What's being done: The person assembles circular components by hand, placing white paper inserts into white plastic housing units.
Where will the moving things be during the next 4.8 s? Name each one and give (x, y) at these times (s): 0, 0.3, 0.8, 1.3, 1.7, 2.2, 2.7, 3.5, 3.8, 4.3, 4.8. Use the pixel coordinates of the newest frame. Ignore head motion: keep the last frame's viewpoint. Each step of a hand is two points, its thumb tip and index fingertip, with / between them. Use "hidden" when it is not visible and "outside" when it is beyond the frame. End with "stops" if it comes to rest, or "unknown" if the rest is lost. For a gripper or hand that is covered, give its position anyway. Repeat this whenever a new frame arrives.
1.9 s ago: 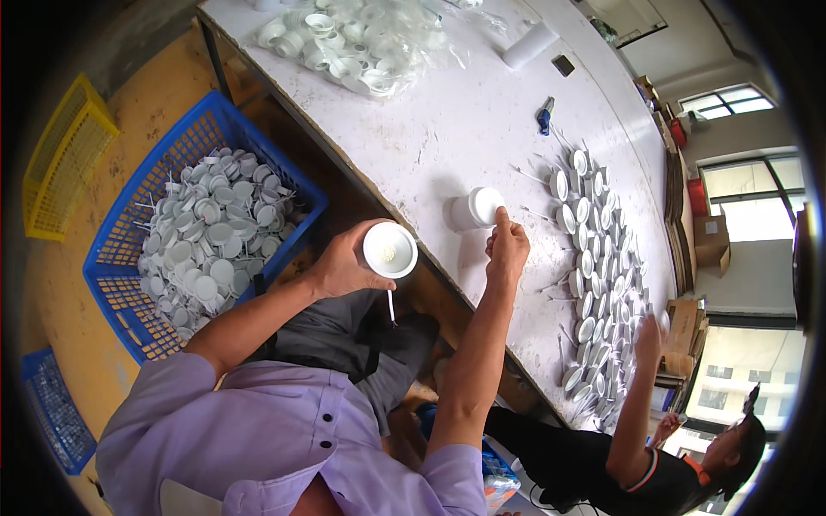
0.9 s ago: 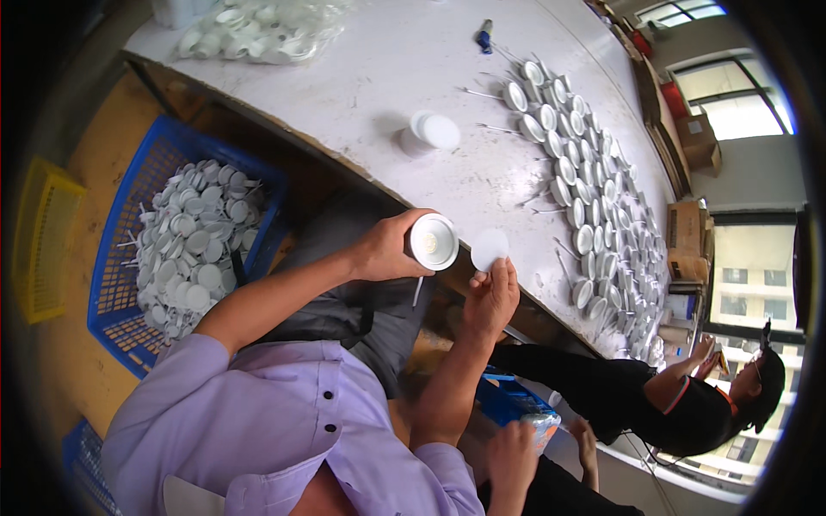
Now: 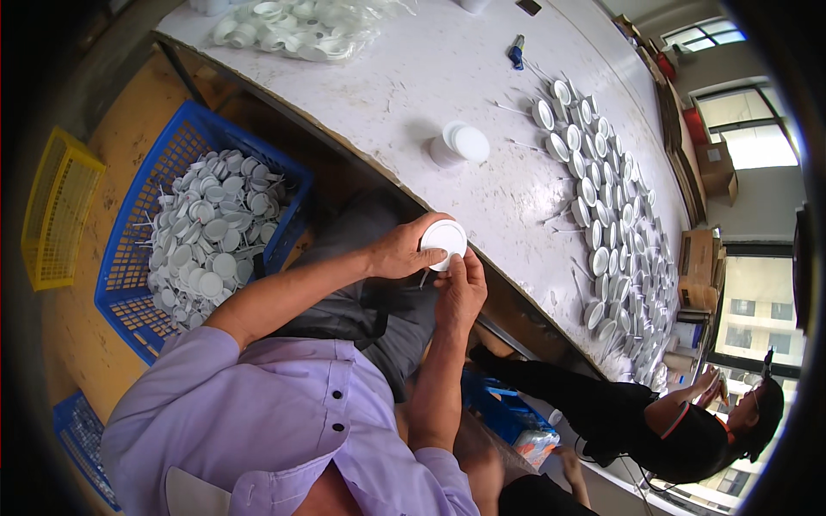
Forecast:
white round plastic housing with wire: (443, 244) (439, 241) (435, 238) (431, 237) (425, 239) (313, 183) hidden hidden hidden hidden hidden
white round paper insert: (444, 244) (440, 241) (436, 238) (433, 237) (425, 239) (315, 183) hidden hidden hidden hidden hidden
white round plastic housing with wire: hidden hidden hidden hidden hidden hidden (542, 178) (530, 230) (532, 232) (467, 228) (388, 210)
left hand: (444, 254)/(451, 222) (438, 249)/(446, 218) (434, 245)/(443, 214) (425, 241)/(436, 214) (426, 242)/(436, 219) (302, 171)/(313, 166) (177, 248)/(174, 239) (248, 189)/(253, 180) (386, 240)/(395, 237) (467, 261)/(464, 207) (395, 238)/(381, 185)
right hand: (458, 257)/(459, 248) (454, 254)/(455, 245) (451, 250)/(452, 245) (445, 245)/(446, 245) (444, 240)/(446, 247) (523, 237)/(519, 240) (552, 173)/(552, 181) (523, 276)/(537, 277) (525, 255)/(531, 257) (461, 255)/(458, 255) (496, 161)/(494, 177)

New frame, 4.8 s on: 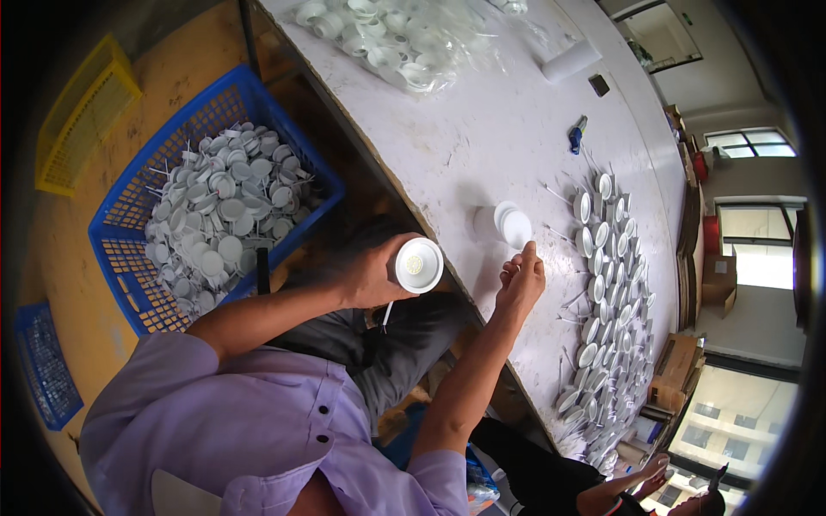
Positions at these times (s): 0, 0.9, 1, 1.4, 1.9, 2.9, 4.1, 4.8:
white round plastic housing with wire: (418, 264) (417, 271) (421, 273) (427, 277) (427, 273) (423, 272) (417, 269) (233, 165)
white round paper insert: (518, 230) (525, 265) (518, 281) (494, 299) (453, 292) (425, 274) (418, 272) (233, 165)
left hand: (418, 294)/(420, 239) (415, 304)/(424, 248) (417, 309)/(429, 250) (423, 310)/(437, 251) (419, 306)/(436, 247) (428, 282)/(432, 247) (419, 273)/(428, 250) (246, 168)/(242, 154)
right hand: (531, 245)/(523, 260) (535, 275)/(530, 267) (525, 290)/(521, 279) (502, 315)/(499, 307) (459, 302)/(470, 291) (436, 283)/(442, 268) (426, 277)/(434, 279) (535, 323)/(545, 327)

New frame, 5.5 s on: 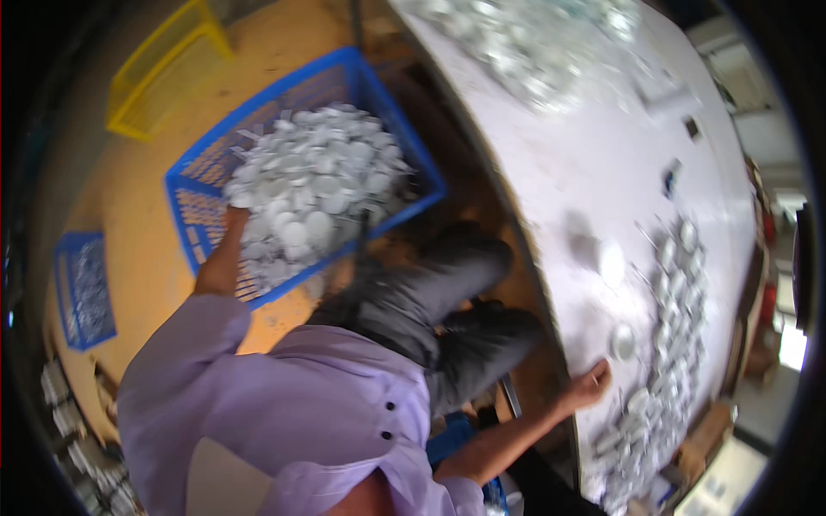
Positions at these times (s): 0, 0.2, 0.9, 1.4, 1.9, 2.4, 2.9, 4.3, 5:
white round plastic housing with wire: (622, 342) (605, 333) (527, 278) (521, 284) (523, 290) (541, 312) (544, 320) (536, 310) (532, 301)
white round paper insert: hidden (608, 259) (608, 259) (610, 264) (608, 304) (578, 326) (541, 318) (524, 302) (521, 292)
left hand: (243, 197)/(238, 191) (322, 181)/(324, 171) (508, 301)/(528, 246) (502, 306)/(521, 254) (500, 310)/(523, 260) (516, 326)/(539, 279) (516, 337)/(549, 292) (522, 305)/(537, 282) (522, 300)/(532, 277)
right hand: (601, 362)/(603, 363) (577, 347)/(569, 350) (614, 292)/(603, 299) (620, 276)/(606, 284) (608, 317)/(604, 311) (581, 342)/(575, 340) (544, 328)/(551, 319) (527, 310)/(533, 309) (529, 312)/(533, 316)

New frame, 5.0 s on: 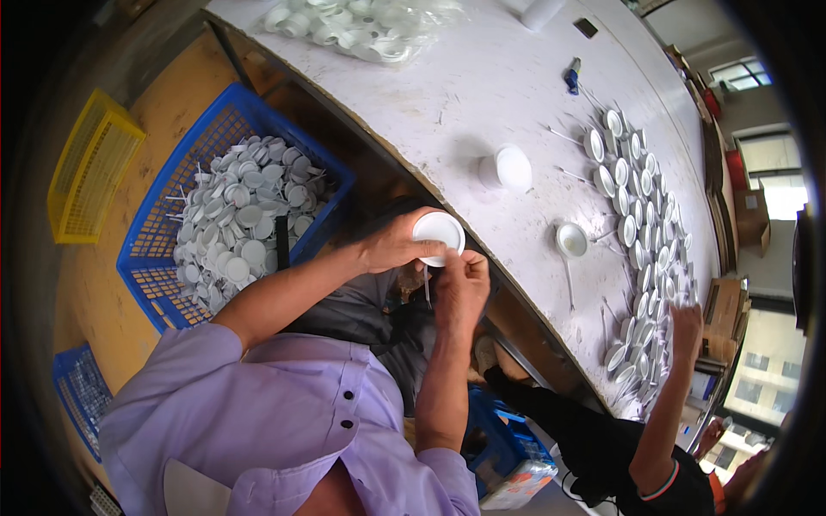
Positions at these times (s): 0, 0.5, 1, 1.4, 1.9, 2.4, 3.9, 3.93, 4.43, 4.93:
white round plastic housing with wire: (438, 237) (226, 174) hidden hidden hidden hidden hidden hidden hidden hidden
white round paper insert: (439, 237) (226, 174) hidden hidden hidden hidden hidden hidden hidden hidden
white round plastic housing with wire: (570, 240) (570, 240) (575, 251) (493, 232) (404, 223) (411, 233) (440, 250) stops
white round paper insert: hidden hidden hidden (517, 173) (517, 173) (528, 204) (442, 251) (442, 251) (440, 250) (435, 252)
left hand: (441, 244)/(448, 220) (227, 172)/(228, 165) (191, 227)/(185, 223) (366, 224)/(380, 172) (416, 261)/(413, 199) (418, 269)/(418, 208) (450, 266)/(449, 228) (449, 265)/(449, 228) (448, 260)/(449, 228) (441, 259)/(449, 234)
right hand: (457, 254)/(464, 257) (568, 264)/(576, 265) (567, 277)/(565, 281) (483, 259)/(481, 257) (534, 205)/(524, 217) (536, 217)/(527, 220) (460, 253)/(460, 254) (460, 253)/(461, 254) (452, 253)/(459, 253) (447, 252)/(456, 262)

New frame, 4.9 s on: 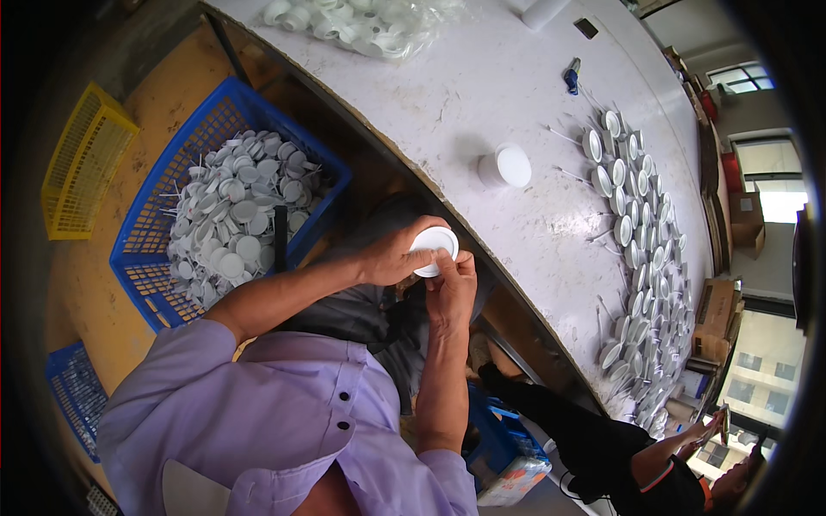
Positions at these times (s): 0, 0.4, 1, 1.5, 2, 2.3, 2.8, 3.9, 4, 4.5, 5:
white round plastic housing with wire: (434, 249) (397, 214) (171, 248) hidden hidden hidden hidden hidden hidden hidden hidden
white round paper insert: (434, 249) (396, 214) (171, 248) hidden hidden hidden hidden hidden hidden hidden hidden
white round plastic housing with wire: hidden hidden hidden (582, 251) (582, 251) (582, 251) (584, 254) (491, 272) (490, 272) (484, 269) (309, 165)
white round paper insert: hidden (514, 165) (514, 165) (524, 181) (555, 252) (567, 305) (574, 323) (493, 272) (493, 272) (484, 269) (310, 165)
left hand: (439, 256)/(447, 231) (400, 232)/(410, 197) (191, 253)/(183, 239) (197, 187)/(192, 176) (465, 270)/(472, 261) (558, 273)/(552, 241) (578, 274)/(575, 226) (494, 285)/(500, 246) (492, 282)/(500, 247) (482, 274)/(492, 245) (304, 156)/(309, 149)
right hand: (445, 249)/(454, 259) (483, 228)/(480, 231) (533, 182)/(527, 196) (541, 198)/(532, 204) (553, 263)/(553, 262) (568, 317)/(563, 320) (573, 334)/(573, 330) (502, 282)/(505, 274) (501, 282)/(504, 275) (494, 277)/(496, 277) (533, 218)/(529, 220)

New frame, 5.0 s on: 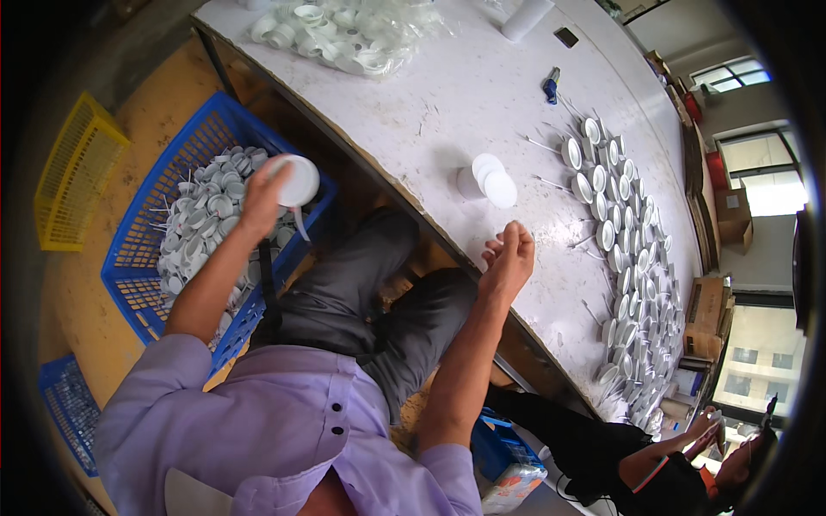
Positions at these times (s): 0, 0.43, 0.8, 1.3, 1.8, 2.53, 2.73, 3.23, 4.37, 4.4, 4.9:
white round plastic housing with wire: hidden hidden hidden hidden hidden (574, 276) (574, 276) (574, 276) (492, 281) (489, 278) (454, 248)
white round paper insert: (501, 190) (502, 187) (507, 189) (519, 231) (510, 272) (495, 298) (499, 288) (539, 301) (497, 280) (493, 277) (457, 247)
left hand: (290, 172)/(295, 165) (160, 244)/(157, 240) (172, 224)/(163, 218) (426, 214)/(426, 160) (503, 193)/(503, 157) (483, 291)/(481, 294) (493, 294)/(496, 292) (518, 286)/(520, 270) (488, 301)/(499, 252) (485, 300)/(497, 250) (463, 261)/(467, 226)
right hand: (512, 227)/(509, 229) (523, 195)/(515, 208) (531, 200)/(523, 207) (530, 243)/(526, 238) (522, 285)/(517, 284) (502, 304)/(497, 307) (542, 322)/(536, 323) (544, 308)/(537, 312) (510, 288)/(508, 282) (506, 285)/(506, 280) (479, 257)/(482, 252)

